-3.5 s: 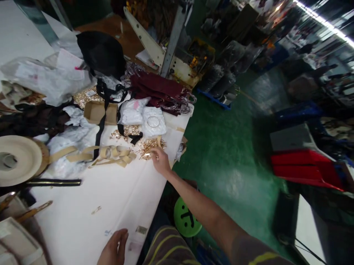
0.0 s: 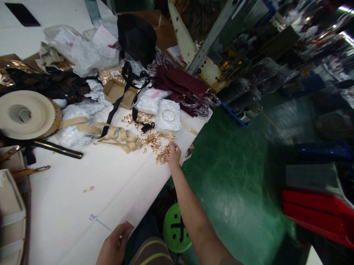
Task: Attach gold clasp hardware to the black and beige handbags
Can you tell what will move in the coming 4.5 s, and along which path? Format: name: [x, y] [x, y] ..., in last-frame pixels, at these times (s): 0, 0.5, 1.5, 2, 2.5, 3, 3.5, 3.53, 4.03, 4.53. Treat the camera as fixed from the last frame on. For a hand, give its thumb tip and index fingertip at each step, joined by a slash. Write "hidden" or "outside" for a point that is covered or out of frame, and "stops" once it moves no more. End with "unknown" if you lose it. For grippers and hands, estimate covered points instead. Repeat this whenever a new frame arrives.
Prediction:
handful of gold clasp hardware: [165, 155] [156, 157] outside outside outside outside outside stops
left hand: [130, 227]/[134, 229] outside outside unknown
right hand: [171, 143]/[169, 145] [154, 149]/[157, 152] unknown

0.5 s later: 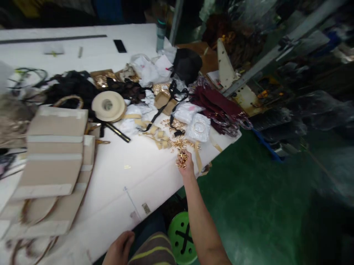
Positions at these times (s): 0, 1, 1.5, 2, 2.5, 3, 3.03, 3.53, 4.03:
handful of gold clasp hardware: [181, 158] outside outside outside outside outside stops
left hand: [133, 237]/[136, 239] outside unknown
right hand: [184, 150]/[184, 153] outside outside outside outside outside outside outside outside

